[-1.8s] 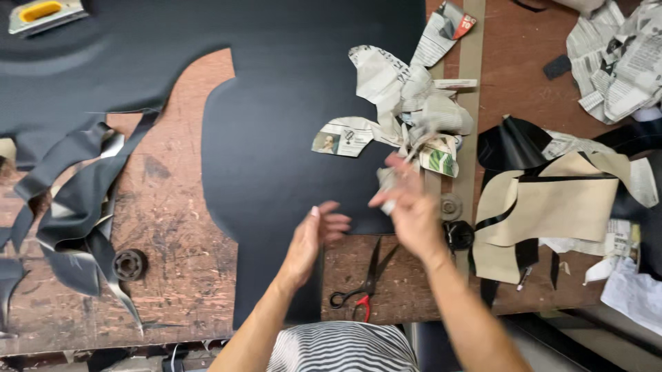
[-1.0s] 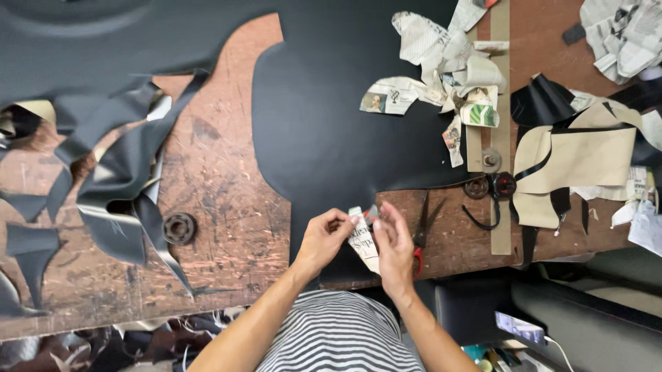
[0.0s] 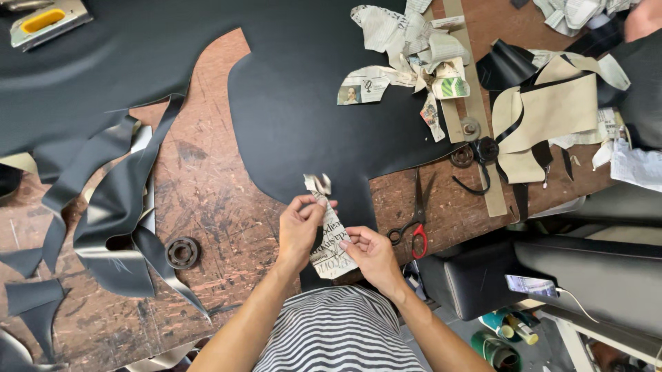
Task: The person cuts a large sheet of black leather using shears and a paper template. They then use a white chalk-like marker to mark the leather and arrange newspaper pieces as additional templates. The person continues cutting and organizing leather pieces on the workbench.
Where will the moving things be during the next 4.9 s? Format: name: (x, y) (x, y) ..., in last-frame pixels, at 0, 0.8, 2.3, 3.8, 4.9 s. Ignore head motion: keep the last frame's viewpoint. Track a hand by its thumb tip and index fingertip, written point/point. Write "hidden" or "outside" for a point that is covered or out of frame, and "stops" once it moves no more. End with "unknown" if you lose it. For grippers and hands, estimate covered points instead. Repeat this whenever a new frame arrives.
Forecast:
long narrow newspaper template: (330, 232) (320, 219) (314, 196) (309, 179) (299, 181)
left hand: (322, 203)/(321, 200) (297, 168)/(298, 168) (286, 140)/(273, 140) (257, 105)/(254, 101) (257, 110)/(256, 104)
right hand: (342, 244)/(340, 234) (340, 251)/(338, 240) (344, 247)/(345, 244) (338, 235)/(339, 208) (325, 243)/(310, 216)

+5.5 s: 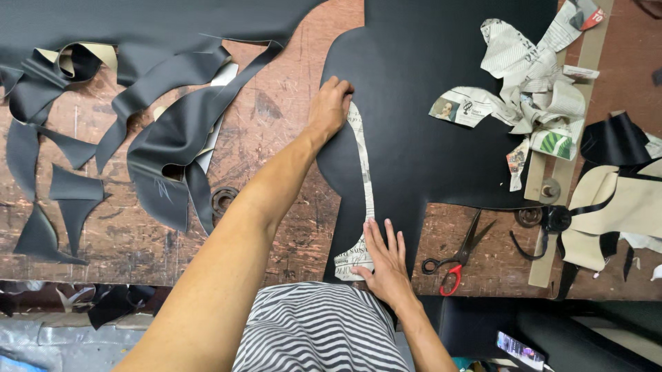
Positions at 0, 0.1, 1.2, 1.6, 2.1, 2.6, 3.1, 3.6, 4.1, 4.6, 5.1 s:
long narrow newspaper template: (368, 191) (369, 193) (368, 204) (370, 198) (371, 198) (372, 199) (371, 195) (370, 193) (370, 193) (369, 192) (377, 204)
left hand: (349, 96)/(351, 90) (349, 98)/(349, 90) (369, 188)/(365, 134) (373, 180)/(366, 126) (370, 159)/(357, 109) (369, 149)/(345, 103) (368, 149)/(346, 102) (369, 147)/(345, 102) (370, 148)/(345, 102) (368, 148)/(348, 104) (332, 194)/(326, 189)
right hand: (353, 271)/(367, 224) (354, 271)/(368, 224) (353, 276)/(368, 229) (353, 270)/(372, 221) (355, 270)/(373, 222) (355, 270)/(375, 222) (354, 269)/(374, 222) (354, 269)/(374, 221) (354, 268)/(386, 218) (356, 267)/(383, 224) (422, 212)/(418, 208)

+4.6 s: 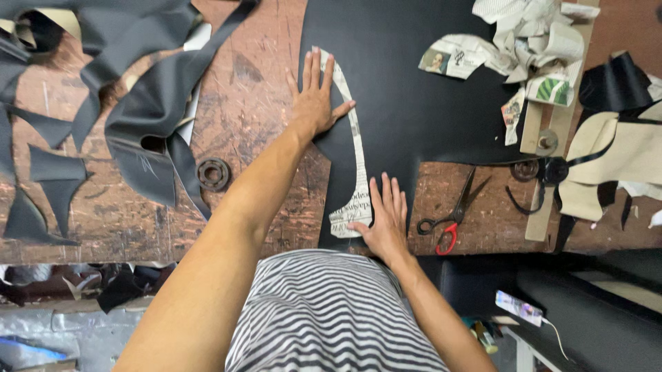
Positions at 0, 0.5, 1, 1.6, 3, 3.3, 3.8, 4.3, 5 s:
long narrow newspaper template: (358, 150) (366, 159) (334, 129) (335, 157) (339, 151) (338, 145) (337, 138) (338, 136) (344, 130)
newspaper piece with green picture: (550, 88) (550, 88) (550, 88) (550, 88) (550, 88) (550, 88) (550, 88) (550, 88) (566, 77)
left hand: (355, 104)/(331, 58) (319, 152)/(313, 147) (349, 185)/(340, 184) (342, 141)/(341, 106) (343, 174)/(338, 99) (342, 173)/(338, 98) (343, 170)/(337, 97) (351, 141)/(338, 96) (540, 131)/(535, 94)
right hand: (349, 226)/(374, 182) (413, 166)/(409, 161) (403, 121)/(412, 96) (386, 208)/(383, 200) (365, 255)/(368, 235) (367, 252)/(369, 235) (420, 233)/(422, 220) (529, 213)/(530, 202) (570, 84)/(605, 50)

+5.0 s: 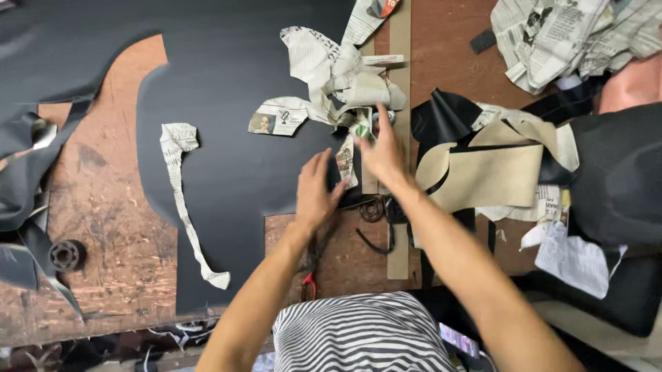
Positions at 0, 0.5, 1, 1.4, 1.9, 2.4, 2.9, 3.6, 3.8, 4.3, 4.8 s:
curved newspaper piece with portrait: (281, 116) (281, 116) (283, 116) (286, 114) (299, 81) (401, 51) (397, 52) (405, 54) stops
newspaper piece with green picture: (362, 128) (401, 19) (362, 86) (384, 48) (424, 17) (449, 74) (442, 78) stops
newspaper piece with red corner: (367, 19) (367, 19) (367, 19) (367, 19) (367, 19) (368, 7) (380, 6) stops
newspaper piece with bold lettering and blue patch: (313, 60) (313, 60) (313, 60) (313, 60) (343, 70) (404, 28) (400, 22) (430, 18) stops
short beige strip: (369, 180) (369, 180) (369, 180) (369, 180) (369, 180) (369, 180) (369, 180) (396, 142) (428, 145) stops
left hand: (343, 183)/(325, 151) (338, 156)/(335, 148) (313, 107)/(272, 91) (317, 122)/(296, 86) (338, 81)/(308, 55) (422, 80)/(401, 39) (406, 105)/(387, 59) (390, 171)/(383, 147) (401, 175)/(391, 150) (383, 212)/(376, 184) (383, 226)/(380, 196)
right hand: (359, 136)/(379, 103) (411, 15)/(413, 1) (357, 96)/(361, 31) (396, 41)/(400, 13) (436, 10)/outside (444, 62)/(455, 38) (420, 61)/(440, 22) (379, 87)/(379, 59) (376, 142)/(373, 122) (394, 155)/(385, 132) (404, 159)/(390, 135)

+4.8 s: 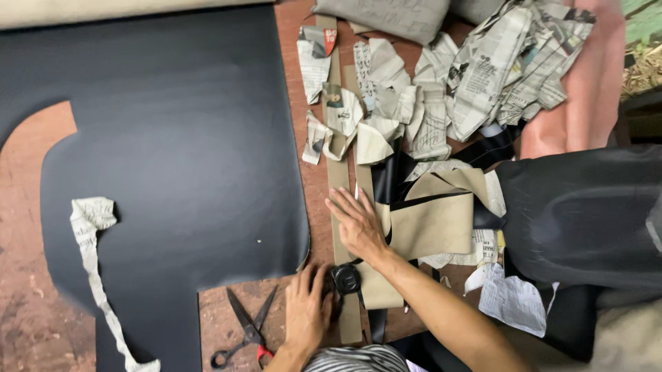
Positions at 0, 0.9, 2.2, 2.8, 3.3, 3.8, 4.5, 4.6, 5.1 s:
red and black handled shears: (251, 333) (252, 330) (330, 239) (329, 245) (329, 245) hidden hidden hidden hidden
left hand: (328, 296)/(322, 265) (258, 337)/(229, 317) (324, 258)/(315, 239) (280, 303)/(274, 276) outside outside outside outside outside
right hand: (345, 221)/(328, 199) (319, 269)/(312, 254) (359, 253)/(356, 240) (325, 263)/(320, 249) (165, 334)/(160, 318) outside (35, 358)/(26, 338) (18, 357)/(14, 334) outside

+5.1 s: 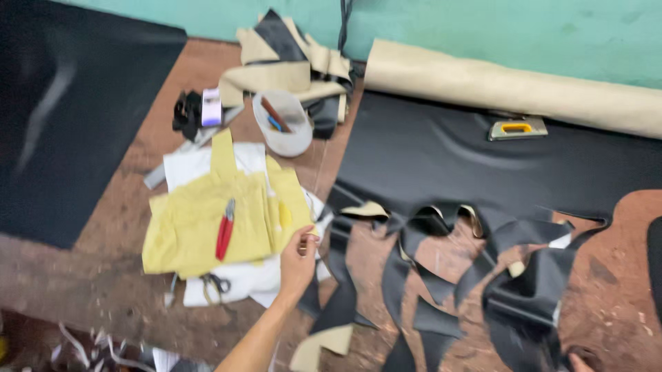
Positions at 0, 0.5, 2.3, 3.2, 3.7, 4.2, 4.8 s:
translucent plastic tool container: (282, 124) (282, 118) (237, 114) stops
bunch of beige and black leather pieces: (288, 67) (288, 67) (272, 67) (291, 72) (285, 76) (283, 60) (295, 76)
left hand: (313, 237)/(313, 227) (274, 121)/(261, 126) outside/(197, 4) (332, 68)/(313, 50) (261, 19)/outside (312, 33)/(309, 25) (332, 71)/(329, 51)
right hand: (557, 362)/(565, 340) (390, 284)/(394, 267) (385, 245)/(390, 227) (389, 247)/(395, 230) stops

